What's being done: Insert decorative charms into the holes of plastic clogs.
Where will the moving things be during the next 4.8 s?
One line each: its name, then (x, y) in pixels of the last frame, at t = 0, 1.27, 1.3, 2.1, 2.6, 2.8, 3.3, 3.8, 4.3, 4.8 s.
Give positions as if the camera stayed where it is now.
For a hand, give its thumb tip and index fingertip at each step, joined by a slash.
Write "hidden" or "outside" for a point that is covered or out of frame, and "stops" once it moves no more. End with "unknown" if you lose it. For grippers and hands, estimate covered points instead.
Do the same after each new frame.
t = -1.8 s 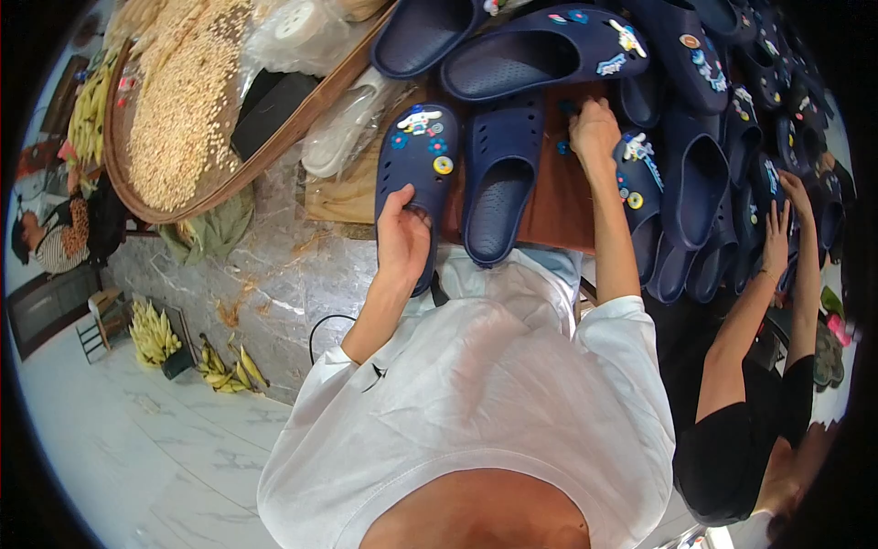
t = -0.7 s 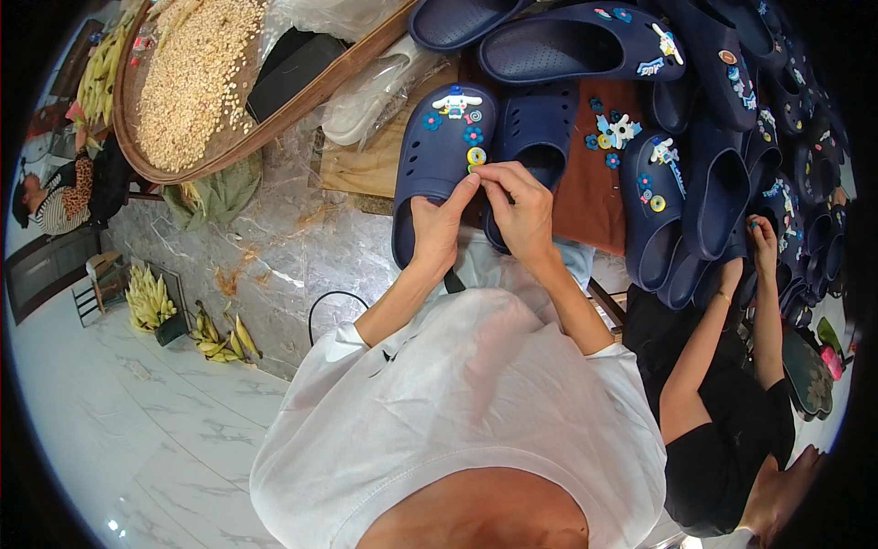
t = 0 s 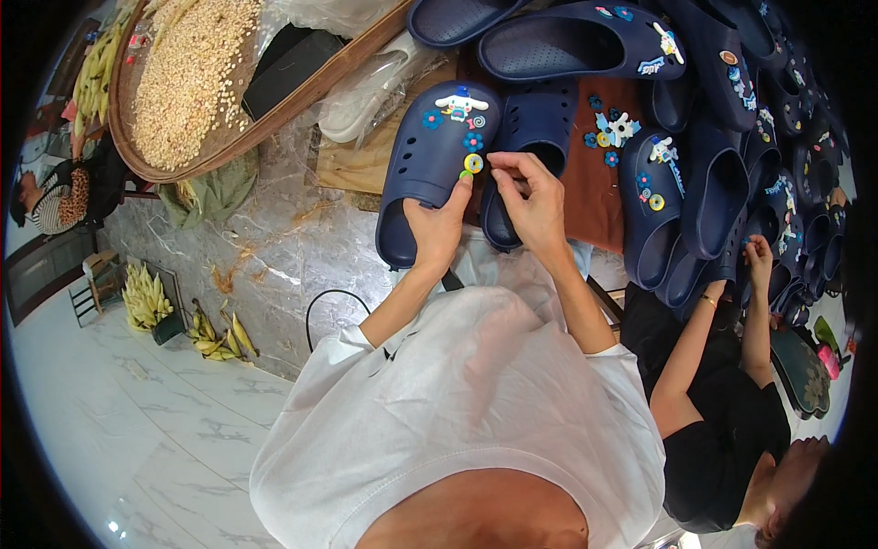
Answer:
navy clog: (436, 162) (433, 168) (433, 167) (435, 163) (439, 159) (442, 156) (441, 161) (443, 163) (409, 164) (403, 172)
blue flower charm: (595, 102) (595, 102) (595, 102) (595, 102) (595, 102) (595, 102) (595, 102) (601, 109) (455, 149) (448, 150)
left hand: (469, 178)/(445, 160) (453, 187)/(446, 172) (451, 188)/(446, 172) (449, 185)/(447, 167) (447, 179)/(448, 161) (451, 175)/(455, 162) (404, 161)/(426, 146) (408, 156)/(429, 142) (438, 164)/(427, 140) (454, 175)/(443, 153)
right hand: (499, 172)/(494, 158) (472, 192)/(467, 173) (470, 191)/(466, 172) (481, 170)/(487, 155) (476, 162)/(478, 148) (485, 161)/(485, 149) (600, 118)/(605, 108) (601, 109)/(607, 102) (468, 148)/(462, 138) (458, 148)/(460, 136)

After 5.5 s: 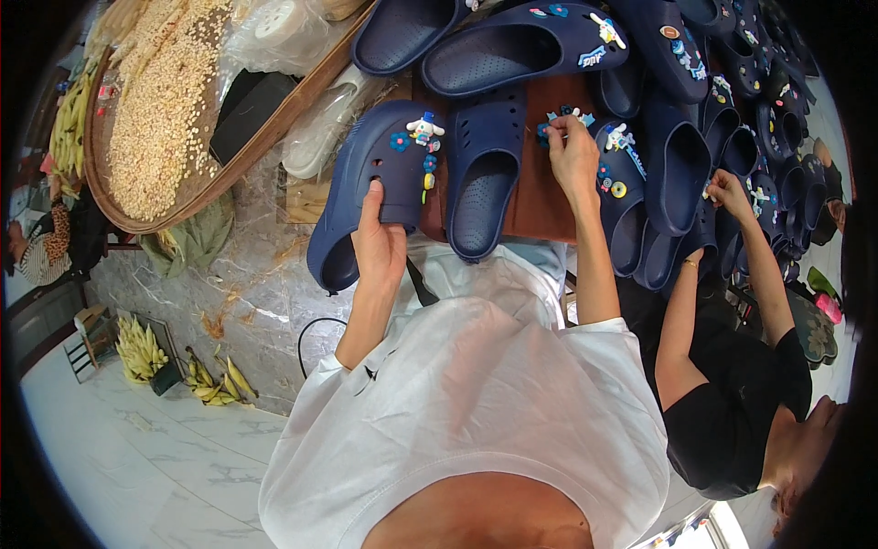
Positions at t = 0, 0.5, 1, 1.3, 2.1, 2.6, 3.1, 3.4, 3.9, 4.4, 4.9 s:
navy clog: (373, 185) (375, 188) (374, 188) (374, 187) (368, 190) (368, 190) (364, 186) (377, 192) (388, 161) (391, 153) (387, 164)
navy clog with charms: (525, 48) (525, 48) (525, 48) (525, 48) (525, 48) (525, 48) (525, 48) (525, 48) (524, 44) (523, 28) (539, 48)
round green charm: (425, 196) (425, 201) hidden hidden hidden hidden hidden (424, 198) (414, 163) (416, 142) (412, 139)
blue flower charm: (543, 132) (529, 106) stops
blue Alice lettering charm: hidden hidden (527, 124) (392, 173) (390, 182) (391, 180) (377, 175) (368, 177) (359, 153) (362, 136) (361, 134)
right hand: (552, 129)/(555, 125) (552, 122)/(559, 113) (528, 129)/(533, 120) (415, 204)/(406, 194) (405, 182)/(406, 170) (395, 183)/(407, 184) (404, 188)/(406, 184) (504, 115)/(522, 99) (506, 73)/(536, 75) (508, 60)/(532, 55) (483, 193)/(521, 139)

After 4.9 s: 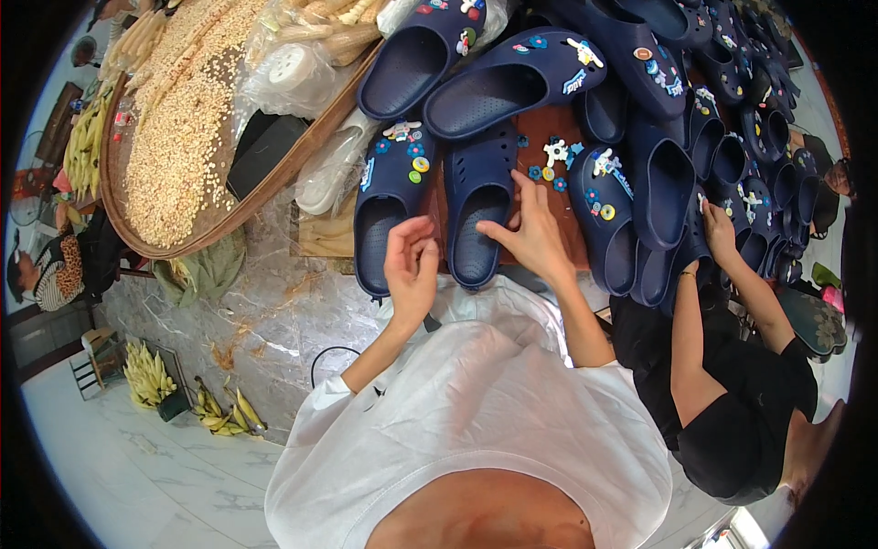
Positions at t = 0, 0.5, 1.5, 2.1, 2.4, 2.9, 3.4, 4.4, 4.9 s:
navy clog: (477, 203) (476, 226) (476, 211) (470, 218) (471, 214) (476, 211) (473, 211) (469, 213) (461, 220)
navy clog with charms: (516, 82) (516, 82) (534, 109) (522, 75) (502, 72) (509, 68) (510, 77) stops
white cartoon puppy charm: (556, 152) (556, 152) hidden hidden hidden hidden hidden (507, 175) (491, 183)
left hand: (434, 243)/(422, 218) (469, 208)/(463, 177) (475, 266)/(480, 242) (476, 267)/(482, 244) (478, 267)/(484, 241) (488, 270)/(494, 246) (486, 258)/(479, 230) (480, 219)/(490, 208) (483, 232)/(488, 226)
right hand: (482, 226)/(515, 174) (488, 257)/(507, 213) (537, 131)/(558, 105) (532, 78)/(528, 63) (500, 67)/(495, 55) (495, 78)/(493, 59) (551, 128)/(554, 116) (519, 170)/(512, 156) (500, 180)/(497, 166)

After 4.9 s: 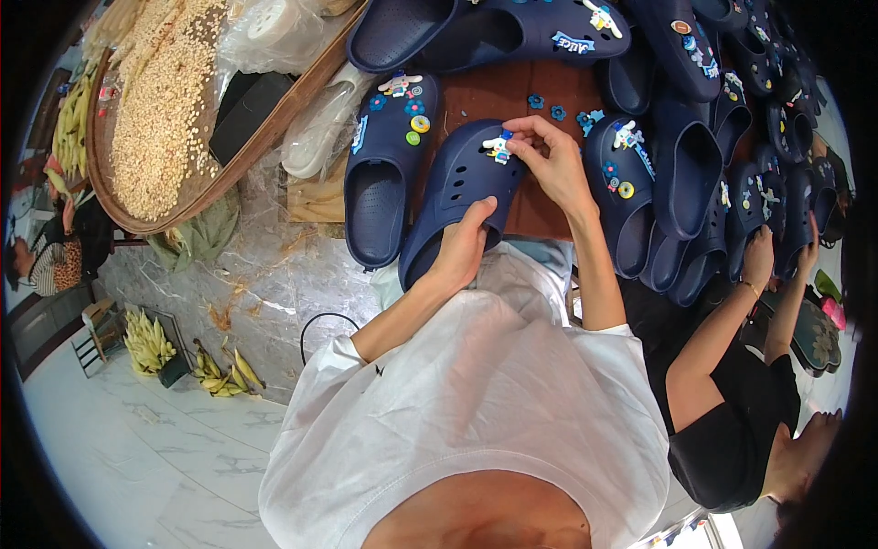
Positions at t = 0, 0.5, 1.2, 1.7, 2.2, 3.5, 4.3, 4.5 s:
navy clog: (464, 192) (462, 199) (444, 208) (439, 225) (451, 213) (466, 188) stops
white cartoon puppy charm: (499, 147) (506, 149) (506, 162) (513, 180) (504, 164) (496, 141) stops
blue flower charm: (558, 111) (558, 111) (558, 111) (558, 111) (558, 111) (557, 111) (511, 155) (511, 156)
left hand: (487, 199)/(493, 192) (496, 209)/(496, 194) (497, 230)/(491, 216) (495, 252)/(491, 250) (490, 236)/(491, 225) (477, 187)/(481, 178) (477, 202)/(488, 188) (476, 209)/(481, 204)
right hand: (509, 143)/(506, 127) (514, 145)/(514, 132) (514, 163)/(516, 151) (520, 178)/(524, 169) (513, 165)/(514, 151) (558, 112)/(558, 101) (517, 157)/(520, 147) (516, 159)/(519, 152)

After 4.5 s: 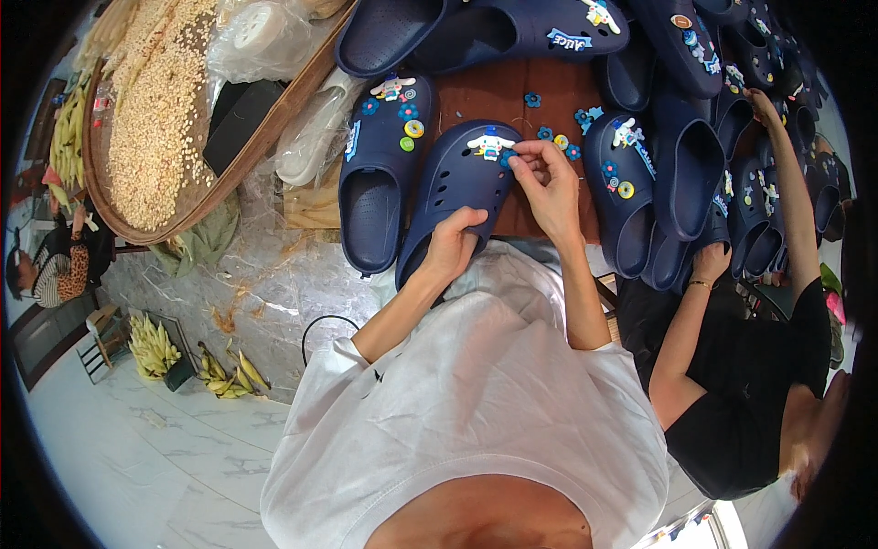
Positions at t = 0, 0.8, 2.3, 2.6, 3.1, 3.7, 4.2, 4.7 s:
navy clog: (457, 192) (450, 199) (461, 194) (454, 202) (459, 210) (463, 215) stops
yellow donut charm: (561, 141) (561, 141) (528, 147) (478, 175) (484, 183) (504, 186) (501, 186) (509, 187)
left hand: (474, 211)/(479, 206) (476, 231)/(480, 229) (462, 189)/(474, 177) (487, 202)/(492, 182) (474, 195)/(492, 187) (488, 201)/(502, 188) (497, 204)/(501, 186) (502, 211)/(504, 191)
right hand: (513, 160)/(516, 152) (502, 161)/(507, 132) (533, 158)/(537, 137) (487, 187)/(480, 169) (490, 192)/(481, 171) (510, 195)/(505, 181) (509, 190)/(499, 178) (512, 187)/(510, 174)

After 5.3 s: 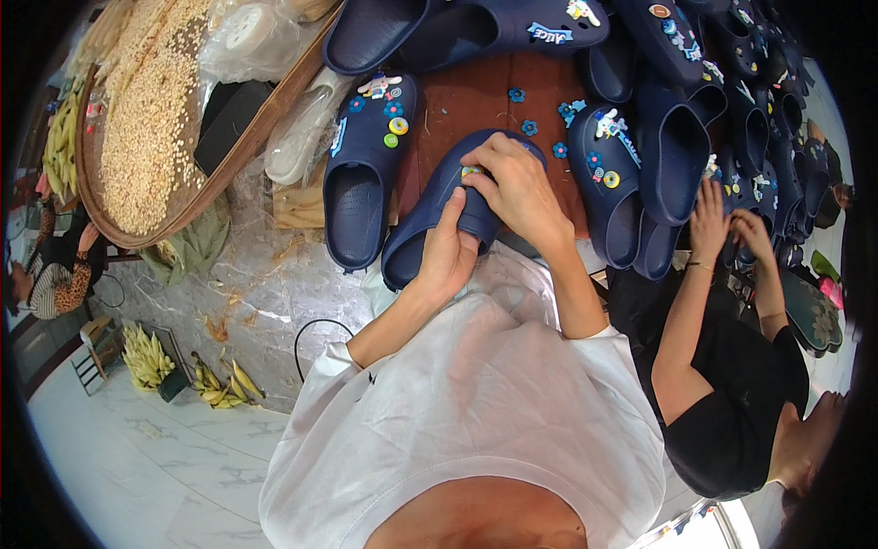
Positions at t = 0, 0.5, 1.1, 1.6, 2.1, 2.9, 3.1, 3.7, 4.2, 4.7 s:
navy clog: (447, 206) (455, 191) (452, 176) (451, 179) (450, 178) (446, 174) (448, 174) (448, 176) (449, 173) (452, 180)
white cartoon puppy charm: hidden (491, 143) (480, 127) (483, 131) (476, 123) (475, 122) (477, 122) (474, 123) (474, 122) (487, 132)
blue flower charm: hidden (506, 159) (496, 140) (499, 144) (494, 137) (493, 136) (495, 134) (492, 134) (492, 135) (505, 147)
yellow donut charm: (469, 173) (445, 161) (436, 149) (438, 153) (434, 146) (434, 148) (435, 146) (434, 149) (432, 150) (443, 155)
blue Alice lettering charm: (571, 111) (571, 111) (571, 111) (571, 111) (526, 118) (510, 133) (486, 156) (485, 157) (484, 161) (493, 180)
blue flower charm: (560, 150) (560, 150) (560, 150) (560, 150) (560, 150) (560, 150) (560, 150) (560, 150) (560, 150) (532, 134)
left hand: (456, 190)/(470, 181) (436, 177)/(453, 169) (436, 165)/(449, 154) (444, 181)/(454, 169) (462, 183)/(468, 173) (470, 182)/(469, 170) (469, 185)/(473, 178) (474, 187)/(472, 190) (453, 184)/(465, 182) (436, 191)/(447, 180)
right hand: (473, 174)/(471, 158) (543, 110)/(551, 100) (542, 123)/(545, 100) (534, 169)/(549, 140) (538, 113)/(537, 94) (522, 142)/(528, 139) (493, 182)/(495, 175) (496, 187)/(491, 177) (493, 188)/(491, 176) (540, 134)/(543, 123)

